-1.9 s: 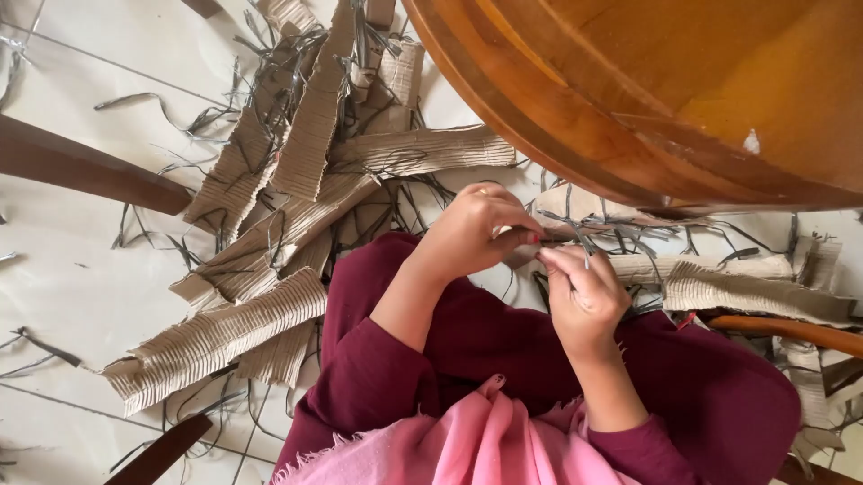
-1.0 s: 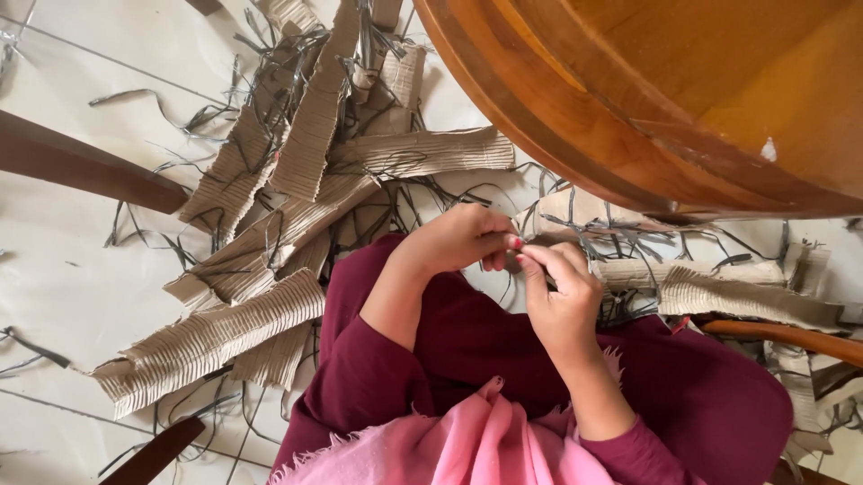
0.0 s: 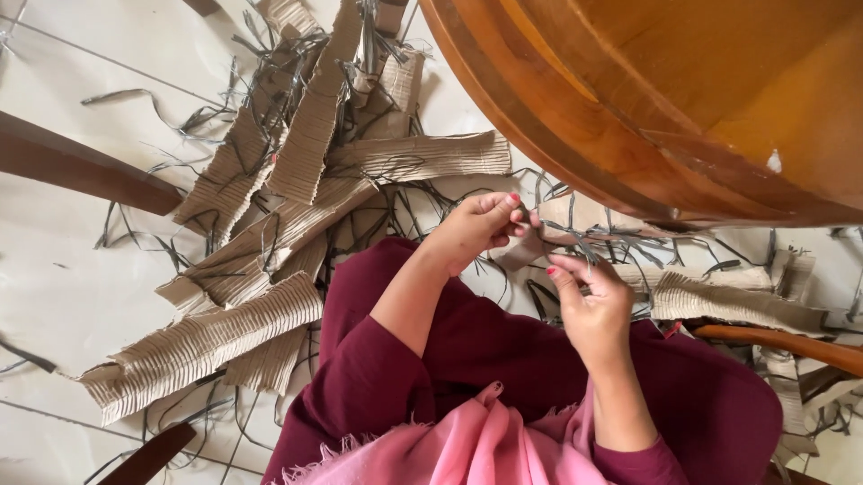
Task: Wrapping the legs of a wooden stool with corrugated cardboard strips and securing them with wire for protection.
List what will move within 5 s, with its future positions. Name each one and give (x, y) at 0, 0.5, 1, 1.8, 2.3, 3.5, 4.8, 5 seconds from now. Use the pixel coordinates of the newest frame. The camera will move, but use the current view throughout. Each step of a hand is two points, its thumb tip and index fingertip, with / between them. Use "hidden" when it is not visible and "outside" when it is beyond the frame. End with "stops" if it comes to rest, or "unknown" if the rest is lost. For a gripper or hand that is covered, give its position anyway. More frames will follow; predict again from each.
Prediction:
grey tying string: (539, 229) (544, 255) (543, 250) (543, 233) (537, 245) (539, 243) (545, 254) (522, 239)
left hand: (520, 192)/(521, 214) (532, 257)/(536, 243) (529, 246)/(532, 246) (540, 235)/(535, 221) (526, 250)/(528, 185) (524, 250)/(530, 203) (498, 262)/(500, 199) (528, 252)/(517, 214)
right hand: (548, 269)/(550, 259) (529, 274)/(535, 270) (548, 254)/(543, 245) (546, 245)/(535, 241) (546, 244)/(538, 248) (541, 246)/(541, 248) (541, 262)/(568, 256) (492, 268)/(509, 249)

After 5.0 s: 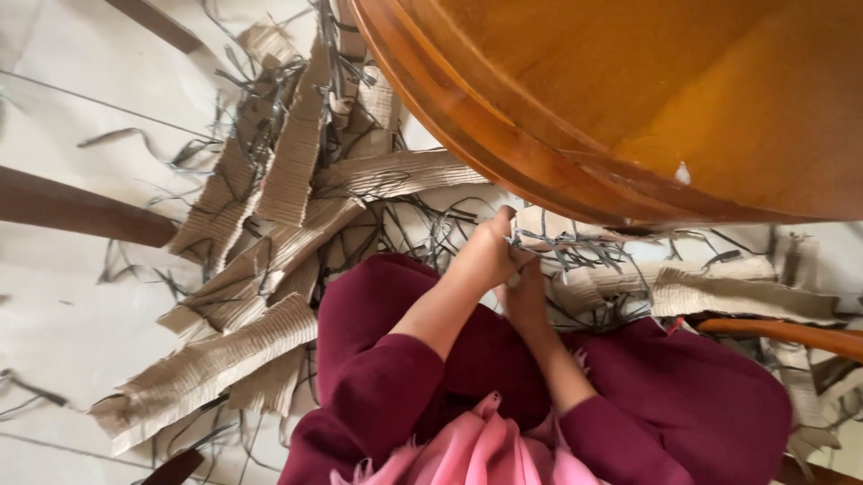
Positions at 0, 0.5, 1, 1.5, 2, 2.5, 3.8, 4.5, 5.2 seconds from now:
grey tying string: (520, 245) (529, 226) (539, 234) (540, 250) (521, 243) hidden hidden (526, 245) (555, 250)
left hand: (527, 258)/(513, 221) (547, 253)/(529, 203) (556, 252)/(527, 230) (541, 262)/(525, 237) (539, 251)/(528, 223) (497, 237)/(491, 215) (469, 229)/(466, 222) (518, 257)/(514, 262) (538, 253)/(550, 258)
right hand: (494, 276)/(509, 255) (494, 255)/(510, 231) (501, 262)/(518, 239) (535, 284)/(545, 259) (571, 253)/(568, 248) (557, 250)/(566, 250) (549, 242)/(552, 243) (542, 257)/(547, 251) (558, 261)/(566, 245)

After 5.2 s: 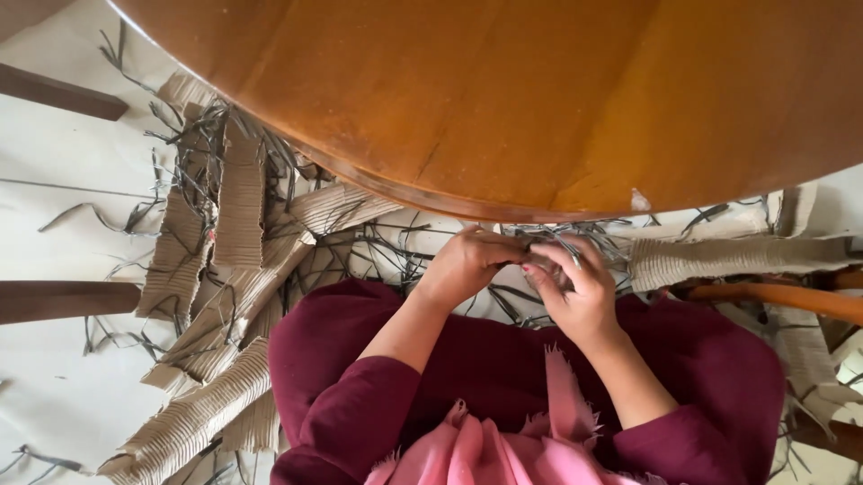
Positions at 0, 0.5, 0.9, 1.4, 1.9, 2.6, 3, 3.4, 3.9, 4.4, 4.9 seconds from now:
grey tying string: (526, 252) (519, 256) (516, 255) (500, 254) (515, 241) (527, 243) (514, 256) (514, 259) (514, 257) (517, 255) (516, 249)
left hand: (513, 256)/(524, 260) (502, 260)/(516, 263) (503, 262)/(508, 268) (494, 262)/(495, 258) (471, 217)/(476, 213) (506, 243)/(506, 239) (516, 245)/(512, 246) (515, 248)/(515, 244) (509, 252)/(512, 244) (510, 246)/(513, 245) (509, 245)/(507, 248)
right hand: (529, 264)/(532, 247) (520, 260)/(522, 253) (518, 258)/(514, 266) (522, 242)/(512, 253) (545, 248)/(542, 265) (539, 252)/(540, 272) (524, 266)/(523, 280) (503, 274)/(514, 286) (518, 255)/(518, 249) stops

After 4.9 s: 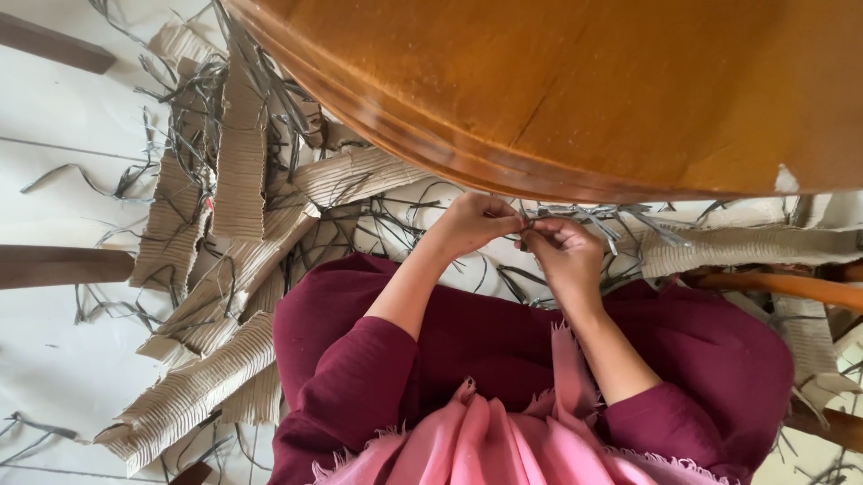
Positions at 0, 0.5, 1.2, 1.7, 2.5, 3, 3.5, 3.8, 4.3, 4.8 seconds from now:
grey tying string: (526, 228) (526, 222) (530, 223) (532, 219) (489, 204) (489, 223) (480, 226) (479, 244) (522, 238) (540, 259)
left hand: (519, 224)/(515, 226) (520, 228)/(516, 226) (520, 223)/(511, 223) (515, 224)/(515, 225) (477, 209)/(483, 198) (454, 221)/(462, 207) (457, 228)/(467, 213) (470, 243)/(493, 224) (497, 241)/(499, 248) (530, 274)/(531, 268)
right hand: (525, 235)/(530, 224) (539, 222)/(543, 220) (535, 228)/(544, 222) (536, 231)/(542, 224) (573, 229)/(584, 222) (520, 251)/(520, 237) (491, 256)/(489, 246) (484, 272)/(485, 266) (565, 232)/(567, 226) (549, 253)/(543, 248)

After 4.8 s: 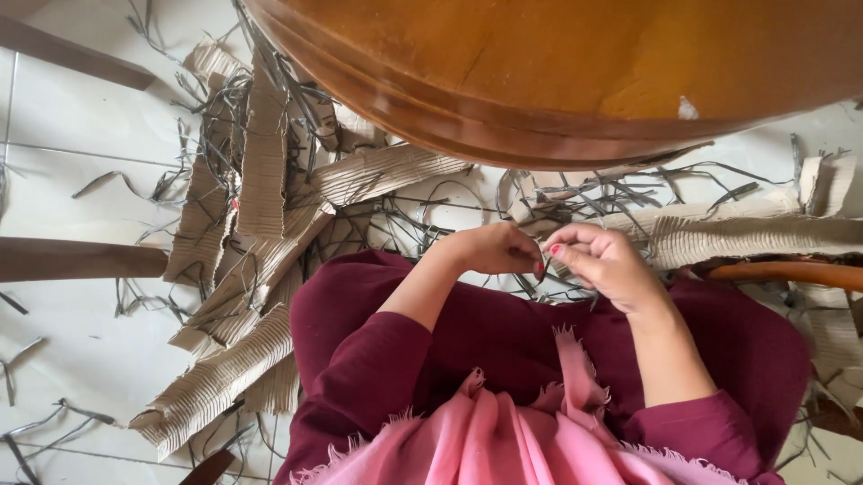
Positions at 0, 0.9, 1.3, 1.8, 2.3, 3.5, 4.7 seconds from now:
grey tying string: (543, 256) (535, 264) (529, 254) hidden hidden (513, 236) (514, 227)
left hand: (535, 271)/(536, 266) (518, 253)/(519, 258) (519, 260)/(518, 266) (475, 210)/(475, 188) (505, 198)/(506, 180) (517, 243)/(531, 236) (516, 215)/(508, 207)
right hand: (552, 249)/(545, 244) (557, 280)/(548, 280) (533, 261)/(529, 266) (659, 207)/(657, 200) (582, 197)/(621, 183) (520, 251)/(514, 250) (525, 232)/(522, 240)

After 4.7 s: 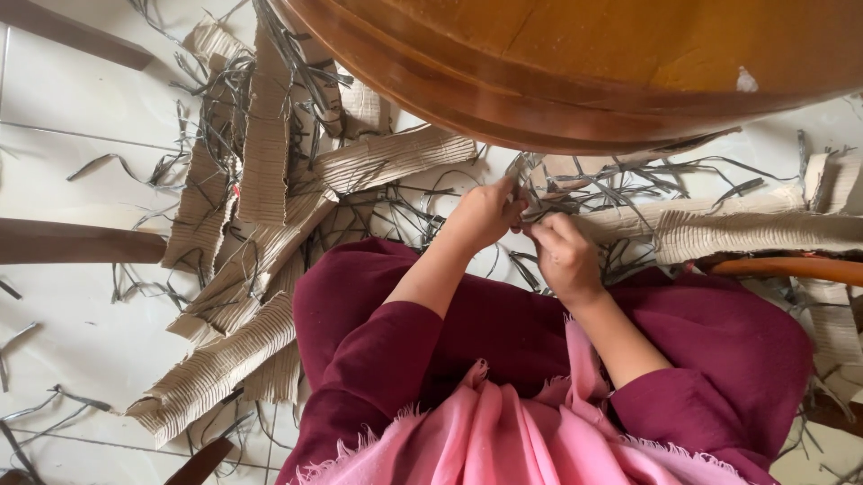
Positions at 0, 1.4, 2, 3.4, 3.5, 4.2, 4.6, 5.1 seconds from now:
grey tying string: (523, 218) (544, 211) (545, 207) (530, 220) (530, 221) stops
left hand: (525, 207)/(517, 198) (523, 213)/(521, 210) (526, 202)/(523, 205) (524, 220)/(522, 212) stops
right hand: (534, 223)/(532, 232) (564, 221)/(569, 221) (569, 219)/(581, 222) (538, 228)/(535, 223) (537, 231)/(536, 224) (530, 216)/(534, 212) (533, 218)/(532, 215) (536, 216)/(539, 217)

